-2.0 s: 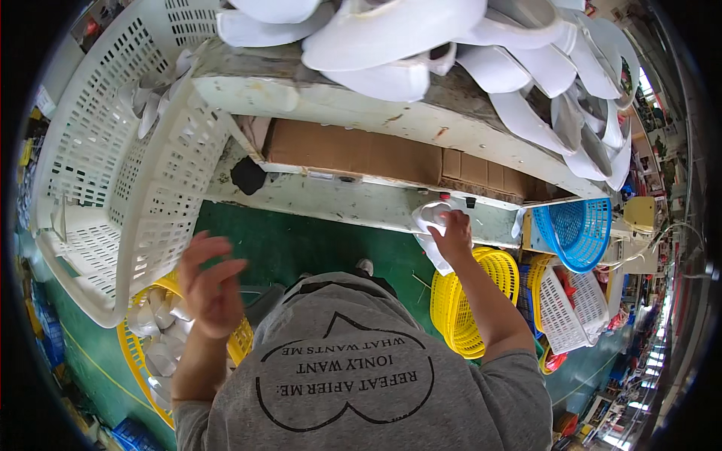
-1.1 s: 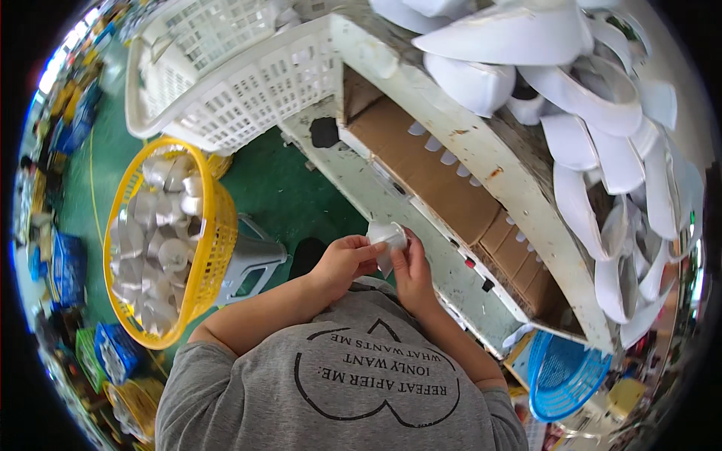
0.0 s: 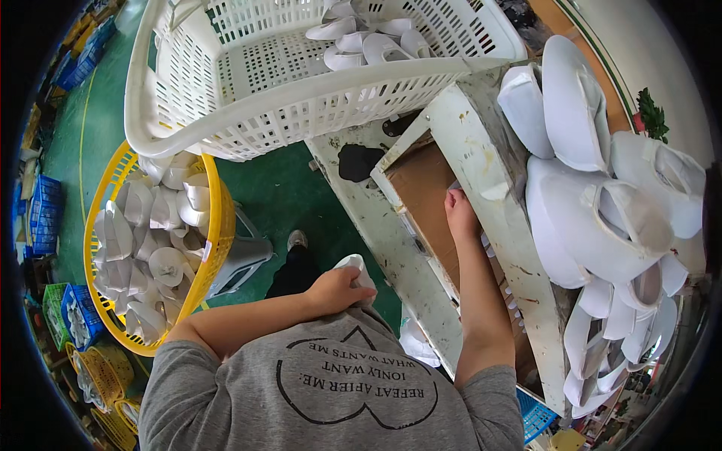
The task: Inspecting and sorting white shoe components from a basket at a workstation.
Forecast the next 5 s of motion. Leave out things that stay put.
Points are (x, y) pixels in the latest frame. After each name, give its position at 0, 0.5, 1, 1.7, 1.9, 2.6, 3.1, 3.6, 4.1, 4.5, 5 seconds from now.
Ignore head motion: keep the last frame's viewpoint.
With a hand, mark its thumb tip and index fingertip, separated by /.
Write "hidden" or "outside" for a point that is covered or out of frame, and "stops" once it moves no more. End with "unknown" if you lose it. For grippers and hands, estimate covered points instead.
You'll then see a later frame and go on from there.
white shoe upper: (357, 274) (380, 267) (378, 260) (358, 283) (366, 277) (372, 291) (368, 294) (382, 307) (358, 306) (359, 320) (366, 304)
translucent stiffener strip: (456, 187) (437, 199) (411, 215) (408, 261) (414, 283) (413, 302) (404, 298) (405, 302) (386, 323) (375, 332) (370, 322)
left hand: (372, 300)/(354, 291) (391, 258)/(390, 260) (401, 226)/(397, 248) (364, 319)/(356, 303) (370, 308)/(367, 295) (390, 315)/(401, 303) (389, 310)/(394, 308) (393, 338)/(401, 310) (373, 340)/(367, 331) (372, 344)/(364, 346) (372, 332)/(367, 333)
right hand: (450, 193)/(454, 190) (457, 192)/(461, 190) (405, 251)/(408, 239) (409, 271)/(408, 256) (414, 291)/(413, 274) (406, 315)/(418, 288) (394, 314)/(416, 286) (404, 313)/(412, 281) (392, 318)/(390, 305) (380, 323)/(379, 315) (391, 306)/(383, 279)

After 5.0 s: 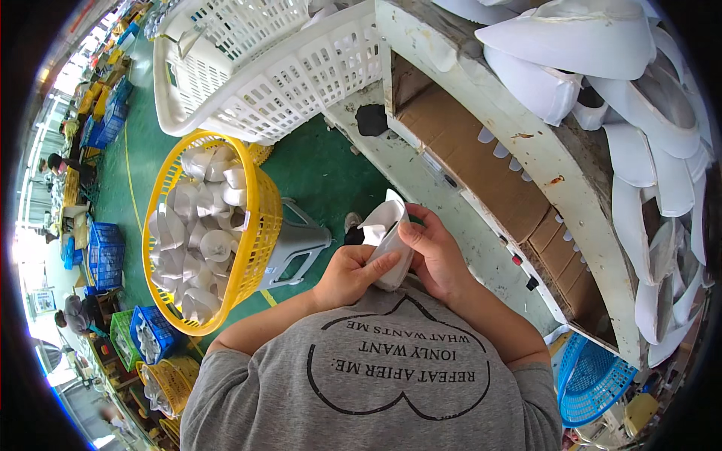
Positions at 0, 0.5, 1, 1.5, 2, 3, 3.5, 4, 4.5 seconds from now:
white shoe upper: (386, 231) (391, 214) (407, 221) (411, 223) (433, 208) (422, 227) (444, 222) (430, 232) (405, 255)
left hand: (395, 259)/(396, 267) (398, 230)/(400, 229) (407, 201)/(423, 210) (409, 198)/(421, 204) (439, 249)/(442, 241) (383, 212)/(390, 201) (399, 215)/(397, 219) (413, 225)/(416, 209) (394, 261)/(392, 243)
right hand: (405, 223)/(405, 208) (429, 192)/(421, 182) (420, 230)/(436, 188) (412, 244)/(437, 189) (446, 230)/(449, 224) (452, 226)/(461, 217) (436, 240)/(434, 228) (450, 247)/(443, 240) (424, 266)/(414, 252)

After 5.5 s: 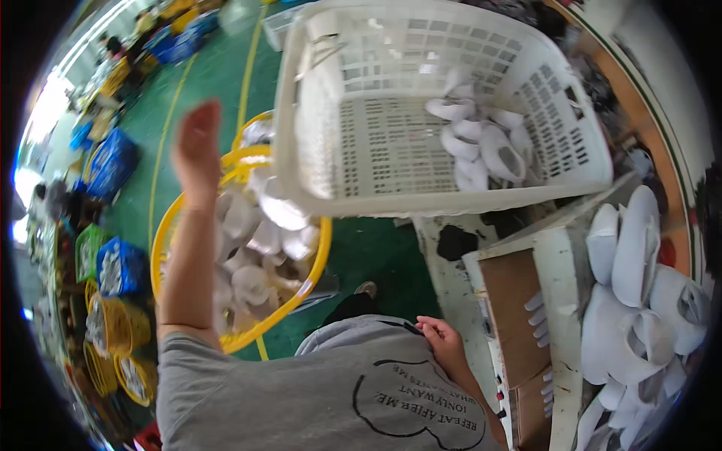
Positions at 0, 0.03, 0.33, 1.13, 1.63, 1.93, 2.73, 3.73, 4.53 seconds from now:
white shoe upper: hidden hidden (486, 135) (538, 151) (483, 363) (490, 400) (433, 395) (446, 372) (438, 364)
left hand: (239, 122)/(240, 108) (223, 85)/(228, 71) (484, 145)/(484, 144) (577, 160)/(564, 146) (476, 367)/(475, 334) (480, 410)/(474, 397) (433, 405)/(426, 396) (462, 371)/(462, 367) (464, 353)/(460, 352)
right hand: (427, 327)/(421, 321) (428, 324)/(423, 318) (437, 320)/(433, 314) (495, 298)/(498, 277) (500, 373)/(506, 351) (486, 417)/(503, 402) (494, 365)/(494, 361) (526, 298)/(532, 293) (491, 340)/(482, 335)

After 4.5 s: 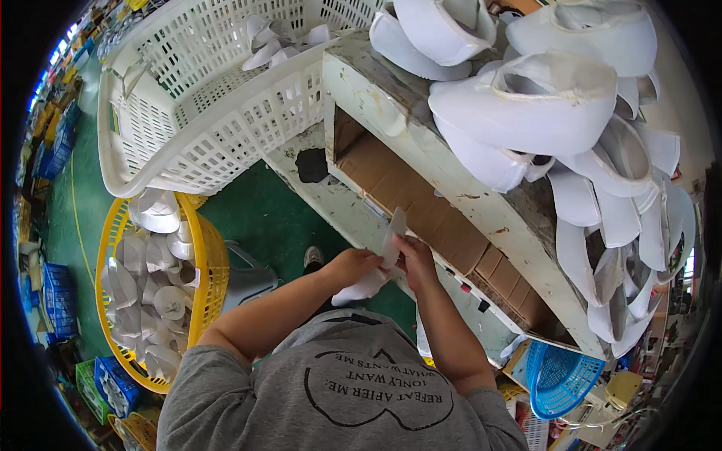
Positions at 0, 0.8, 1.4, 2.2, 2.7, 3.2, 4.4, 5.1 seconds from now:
white shoe upper: (361, 286) (399, 289) (406, 300) (389, 312) (378, 326) (379, 342) (418, 323) (421, 326)
translucent stiffener strip: (394, 237) (413, 282) (415, 291) (399, 299) (392, 329) (375, 327) hidden hidden
left hand: (379, 261)/(378, 262) (392, 289)/(402, 281) (394, 292)/(407, 285) (392, 324)/(394, 300) (384, 344)/(379, 334) (378, 337)/(379, 334) (394, 291)/(404, 296) (400, 290)/(411, 286)
right hand: (400, 232)/(392, 233) (409, 293)/(420, 272) (410, 300)/(420, 277) (396, 312)/(403, 277) (401, 314)/(400, 306) (385, 308)/(374, 298) (406, 311)/(409, 289) (398, 328)/(413, 284)

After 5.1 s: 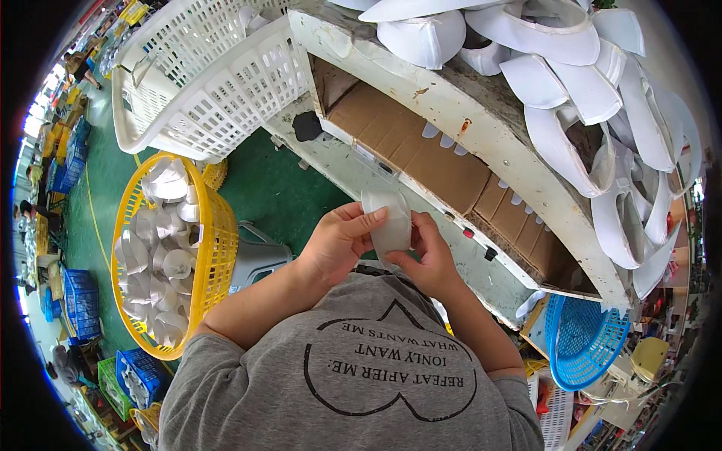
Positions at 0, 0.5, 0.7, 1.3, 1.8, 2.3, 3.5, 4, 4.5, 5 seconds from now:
white shoe upper: (387, 223) (384, 239) (381, 243) (398, 208) (389, 223) (387, 253) (176, 233) stops
white shoe upper: hidden hidden hidden hidden hidden hidden hidden (282, 42) (252, 18) (169, 31)
white shoe upper: hidden hidden hidden hidden hidden hidden hidden (258, 35) (234, 40) (149, 55)
left hand: (378, 207)/(393, 209) (383, 239)/(394, 230) (373, 248)/(391, 235) (359, 227)/(361, 223) (360, 200)/(373, 203) (374, 249)/(375, 231) (212, 49)/(212, 65) (292, 73)/(294, 34) (247, 26)/(260, 1) (143, 81)/outside
right hand: (387, 260)/(400, 213) (419, 245)/(409, 189) (411, 231)/(391, 231) (379, 239)/(378, 211) (407, 246)/(410, 240) (415, 247)/(399, 243) (357, 217)/(356, 213) (371, 250)/(373, 249) (348, 212)/(351, 210) (280, 92)/(300, 58)

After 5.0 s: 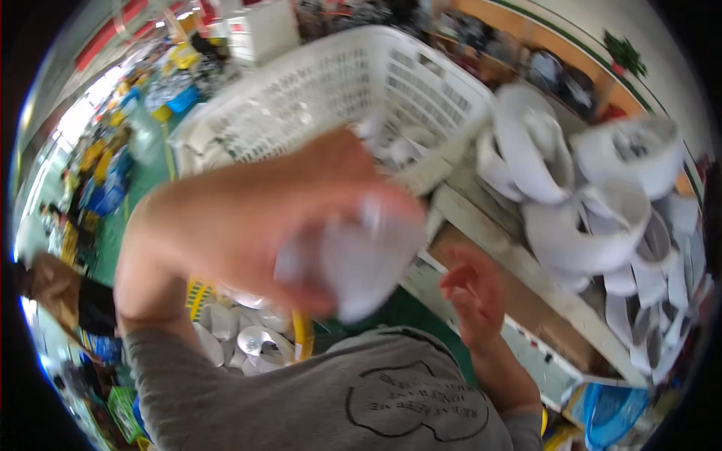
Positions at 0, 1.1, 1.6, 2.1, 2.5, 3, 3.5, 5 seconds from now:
white shoe upper: (363, 257) (488, 367) (503, 369) (515, 352) (490, 356) (462, 348) (447, 339) (463, 343)
white shoe upper: (310, 259) (532, 366) (542, 372) stops
left hand: (320, 306)/(421, 215) (472, 357)/(498, 355) (499, 362)/(514, 356) (502, 370)/(493, 363) (487, 369)/(476, 348) (465, 358)/(461, 326) (476, 357)/(480, 354) (467, 352)/(465, 339)
right hand: (447, 293)/(456, 249) (548, 377)/(553, 376) (508, 373)/(506, 353) (527, 372)/(529, 344) (499, 383)/(509, 344) (499, 304)/(500, 293) (514, 258)/(517, 254) (495, 350)/(497, 332)

